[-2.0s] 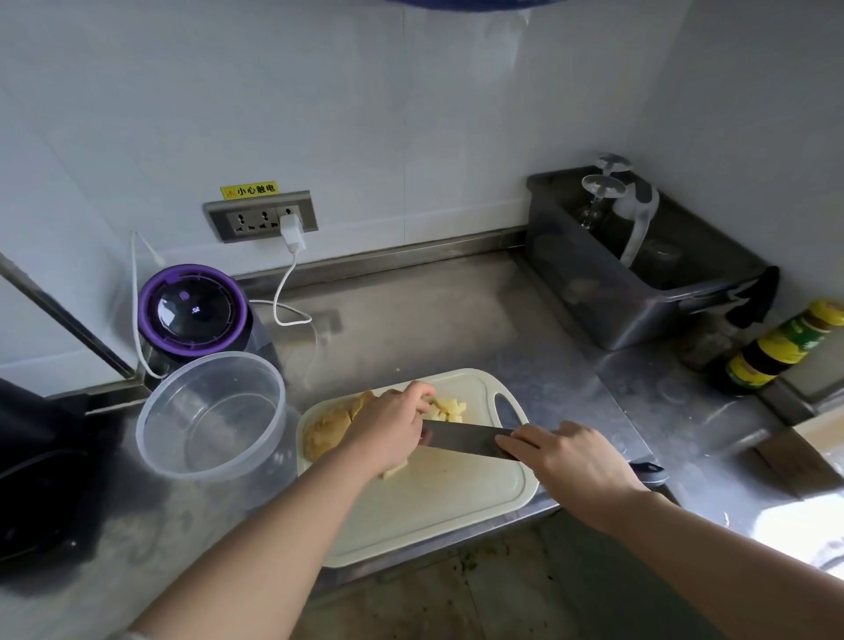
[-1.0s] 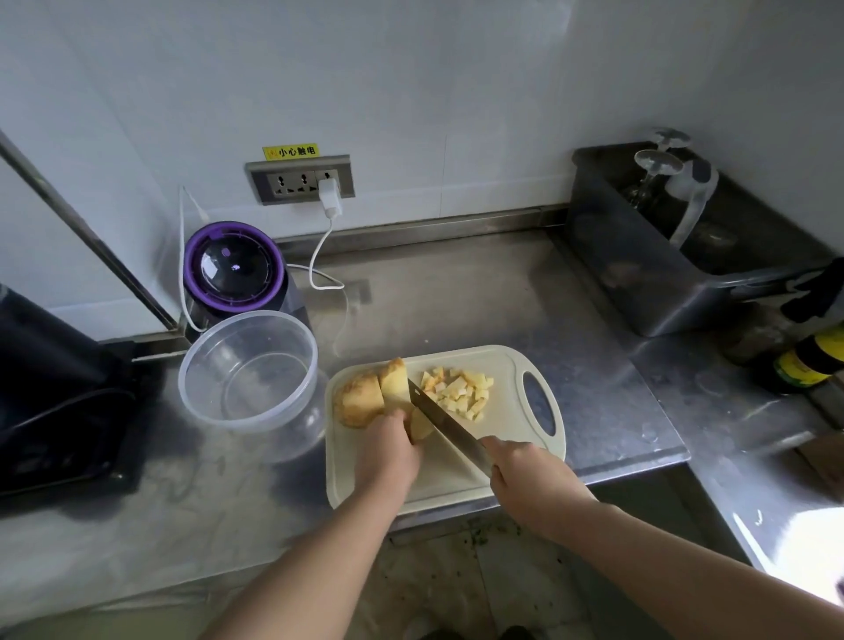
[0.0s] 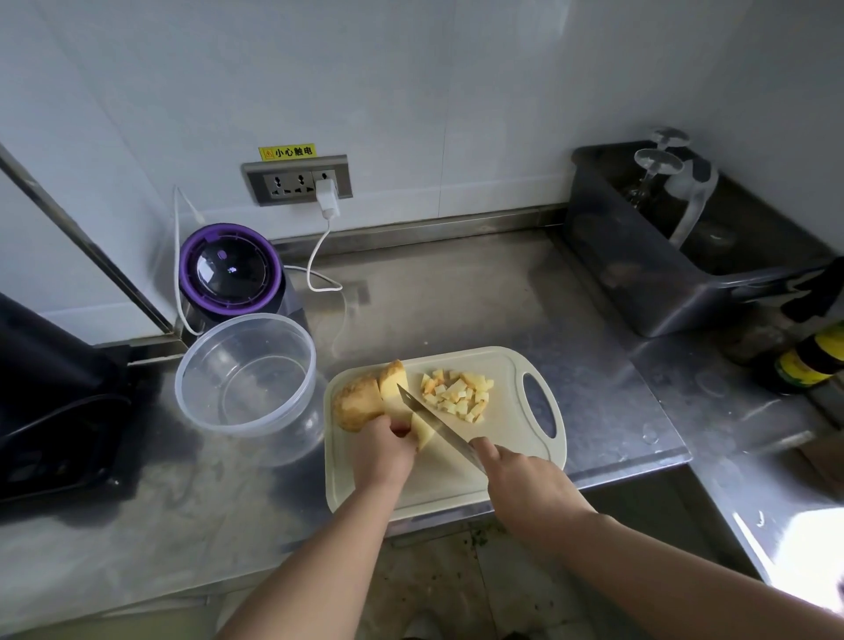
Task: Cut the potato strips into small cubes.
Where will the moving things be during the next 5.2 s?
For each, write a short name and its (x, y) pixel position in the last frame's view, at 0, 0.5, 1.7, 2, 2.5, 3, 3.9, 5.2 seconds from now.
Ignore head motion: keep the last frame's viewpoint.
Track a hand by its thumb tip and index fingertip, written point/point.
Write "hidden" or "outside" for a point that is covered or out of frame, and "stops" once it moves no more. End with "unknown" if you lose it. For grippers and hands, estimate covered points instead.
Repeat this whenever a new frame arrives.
kitchen knife: (452, 438) (448, 442) (446, 449) (444, 453) (457, 431) (468, 436) (507, 464) (509, 430)
bunch of potato strips: (421, 431) (419, 433) (418, 434) (418, 428) (420, 426) (419, 426) (459, 441) (427, 428)
left hand: (419, 429)/(417, 429) (418, 426)/(419, 426) (417, 429)/(415, 429) (415, 431)/(415, 429) (424, 431)/(418, 438) (410, 441)/(406, 427) (463, 441)/(449, 426) (418, 423)/(428, 382)
right hand: (500, 474)/(470, 433) (502, 487)/(470, 442) (492, 491)/(464, 447) (487, 497)/(462, 456) (494, 472)/(471, 423) (509, 473)/(487, 434) (570, 498)/(538, 479) (556, 460)/(535, 434)

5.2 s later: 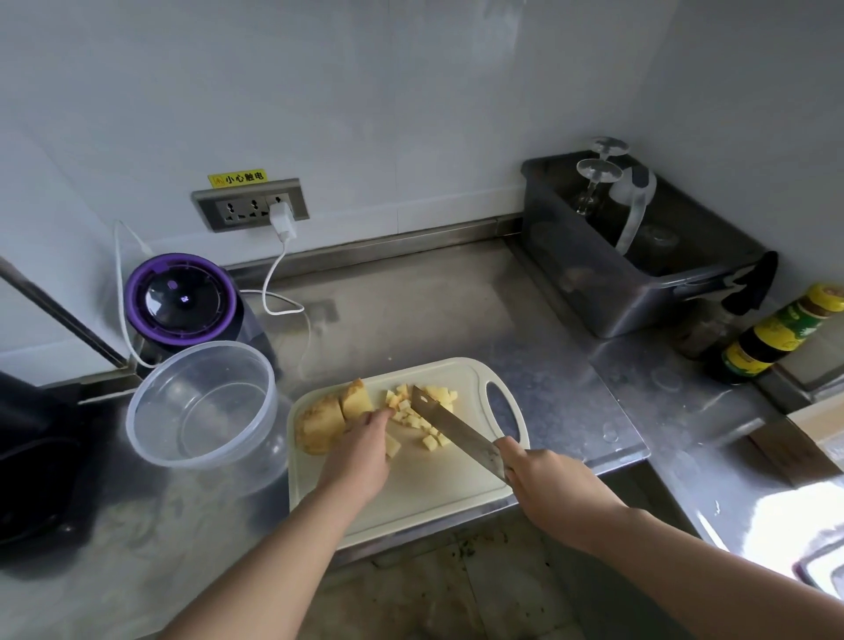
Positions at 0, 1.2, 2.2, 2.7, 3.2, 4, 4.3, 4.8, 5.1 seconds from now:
kitchen knife: (470, 441) (425, 474) (419, 477) (420, 485) (457, 439) (449, 454) (461, 451) (451, 428) (440, 443)
bunch of potato strips: (392, 445) (390, 462) (381, 468) (379, 467) (407, 438) hidden hidden hidden hidden
potato wedge with flat cut sides: (356, 400) (356, 400) (356, 400) (356, 400) (356, 400) (361, 395) (362, 398) (381, 467) (370, 482)
left hand: (382, 441)/(391, 399) (386, 458)/(383, 447) (379, 462)/(377, 452) (382, 459)/(379, 447) (403, 436)/(403, 427) (364, 386)/(364, 364) (363, 410)/(361, 376) (362, 513)/(385, 463) (377, 511)/(382, 469)
right hand: (516, 468)/(495, 443) (479, 512)/(449, 480) (472, 510)/(443, 481) (465, 525)/(441, 492) (494, 472)/(478, 441) (495, 472)/(467, 443) (509, 449)/(475, 433) (489, 424)/(472, 420) (511, 440)/(466, 424)

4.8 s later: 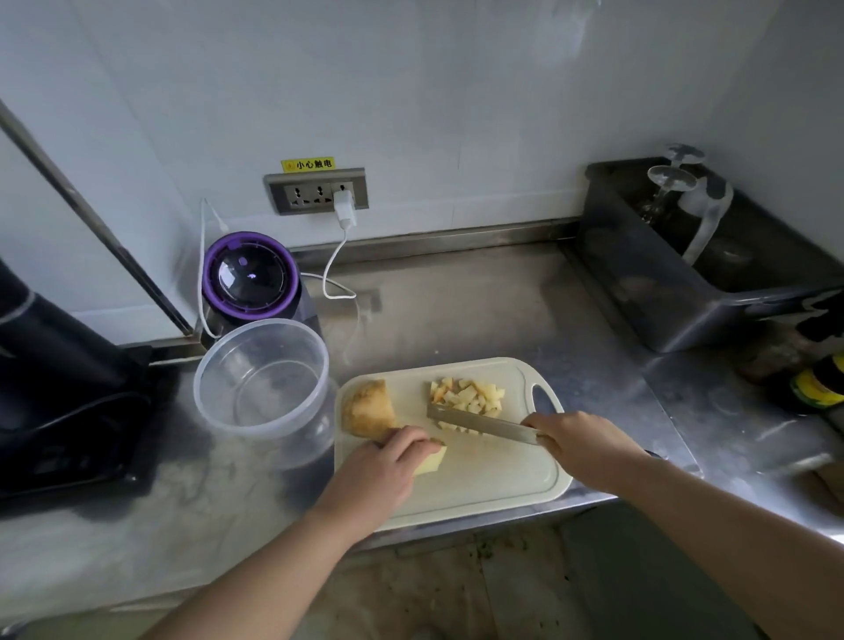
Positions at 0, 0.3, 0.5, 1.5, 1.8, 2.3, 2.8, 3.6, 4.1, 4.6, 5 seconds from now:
kitchen knife: (496, 426) (485, 440) (493, 435) (470, 442) (471, 444) (455, 444) (472, 436) (458, 444) (462, 435) (460, 447) (451, 446)
left hand: (403, 499)/(430, 453) (420, 498)/(426, 459) (419, 465)/(417, 430) (439, 444)/(431, 432) (441, 446)/(433, 431) (440, 444)/(431, 428) (446, 446)/(436, 434) (440, 450)/(433, 436) (441, 449)/(433, 432) (437, 450)/(429, 437) (443, 448)/(437, 444)
right hand: (537, 427)/(518, 420) (559, 445)/(514, 424) (543, 446)/(516, 429) (514, 474)/(487, 433) (515, 479)/(487, 435) (499, 490)/(475, 455) (509, 474)/(489, 428) (501, 491)/(475, 446) (501, 476)/(477, 427) (499, 487)/(477, 440) (493, 487)/(465, 440)

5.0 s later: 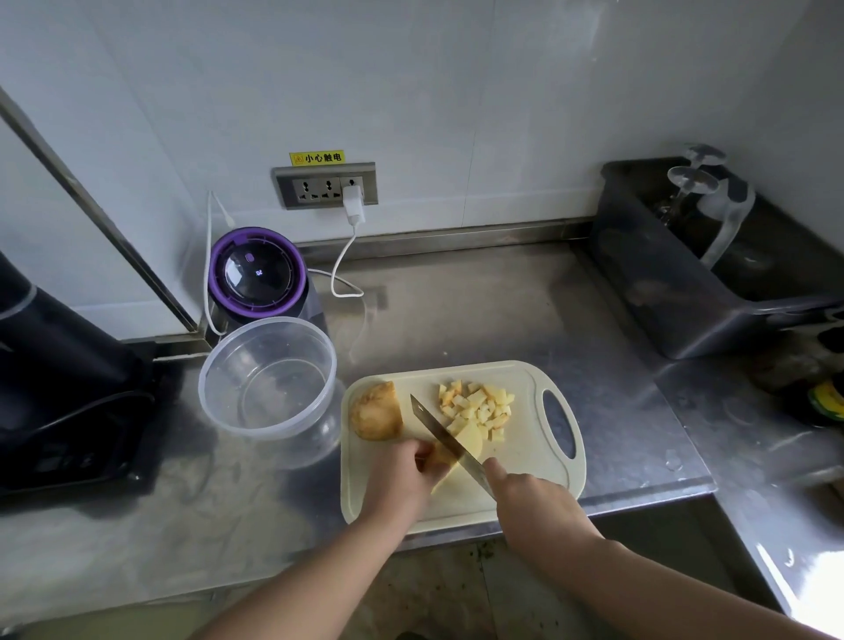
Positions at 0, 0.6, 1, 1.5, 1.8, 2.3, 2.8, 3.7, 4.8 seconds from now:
left hand: (452, 454)/(446, 450) (447, 455)/(435, 439) (444, 458)/(437, 451) (447, 454)/(440, 454) (449, 455)/(442, 456) (440, 462)/(430, 451) (443, 461)/(435, 453) (436, 466)/(424, 452) (441, 464)/(432, 458)
right hand: (504, 497)/(476, 447) (509, 487)/(486, 432) (505, 501)/(482, 445) (493, 500)/(467, 456) (496, 493)/(471, 443) (507, 501)/(482, 454) (499, 509)/(473, 456) (504, 512)/(480, 462) (492, 512)/(471, 468)

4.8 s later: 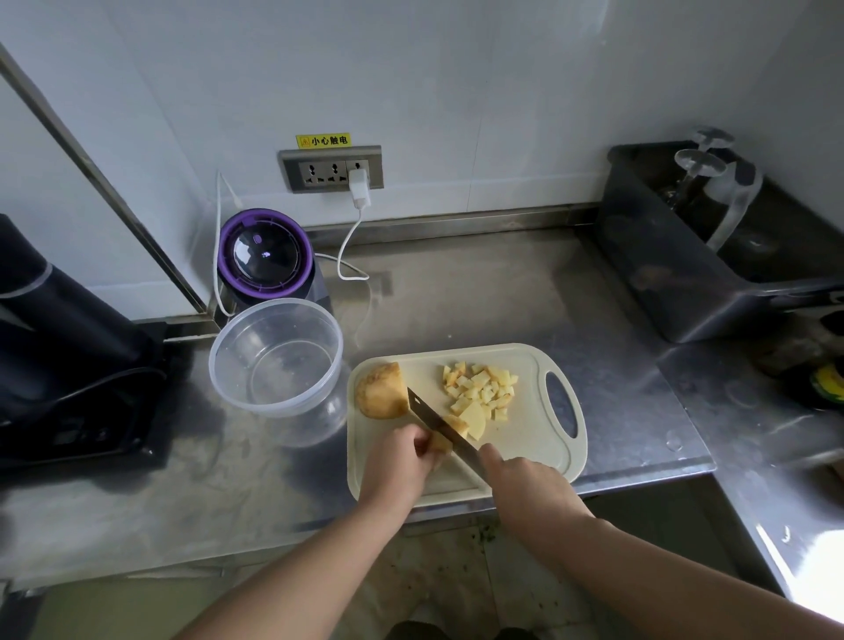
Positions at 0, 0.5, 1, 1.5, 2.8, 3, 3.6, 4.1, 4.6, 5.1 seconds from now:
kitchen knife: (458, 442) (463, 447) (453, 450) (463, 448) (461, 457) (461, 457) (451, 452) (454, 460) (442, 459) (452, 462)
left hand: (445, 441)/(436, 436) (441, 448)/(432, 439) (439, 442)/(433, 437) (435, 450)/(425, 440) (436, 450)/(429, 447) (436, 448)/(431, 447) (433, 449)/(431, 446) (437, 453)/(428, 451) stops
right hand: (494, 486)/(475, 444) (499, 494)/(482, 447) (489, 493)/(469, 449) (506, 497)/(485, 451) (506, 505)/(482, 462) (504, 505)/(482, 463) (500, 499)/(474, 460) (499, 505)/(477, 463) (489, 507)/(466, 461) (501, 506)/(474, 463)

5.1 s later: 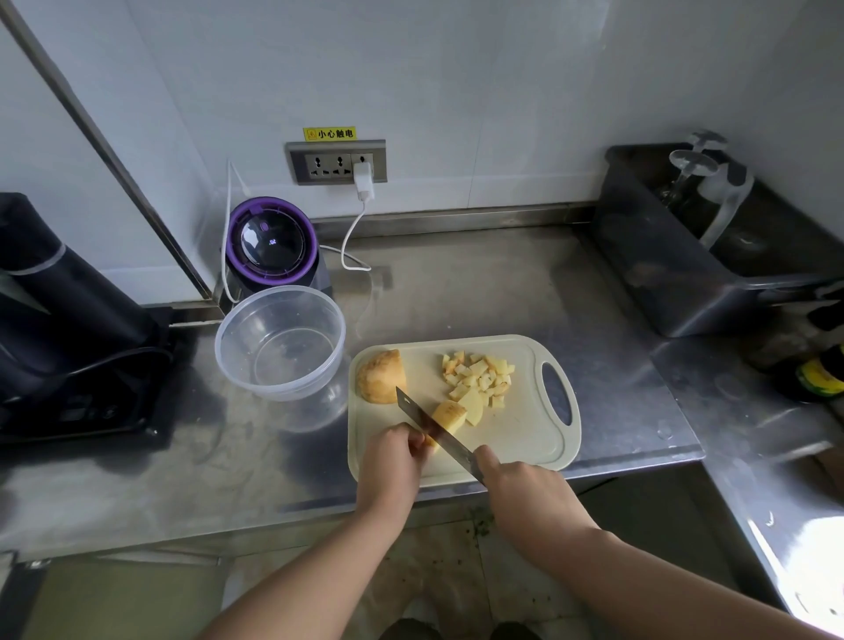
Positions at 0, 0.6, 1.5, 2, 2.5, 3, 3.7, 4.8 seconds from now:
kitchen knife: (450, 443) (446, 444) (452, 433) (467, 423) (438, 449) (455, 457) (542, 382) (537, 373)
thin potato slice: (472, 405) (472, 405) (472, 405) (472, 405) (472, 405) (472, 405) (472, 405) (477, 386)
left hand: (430, 436)/(424, 439) (427, 437)/(426, 439) (427, 436)/(424, 435) (440, 433)/(425, 412) (401, 442)/(399, 429) (442, 417)/(429, 443) (463, 371)/(474, 370) (465, 374)/(479, 374)
right hand: (497, 485)/(471, 445) (494, 487)/(470, 448) (499, 476)/(475, 439) (514, 467)/(489, 427) (503, 487)/(471, 455) (502, 485)/(470, 452) (571, 403)/(561, 365) (564, 391)/(554, 355)

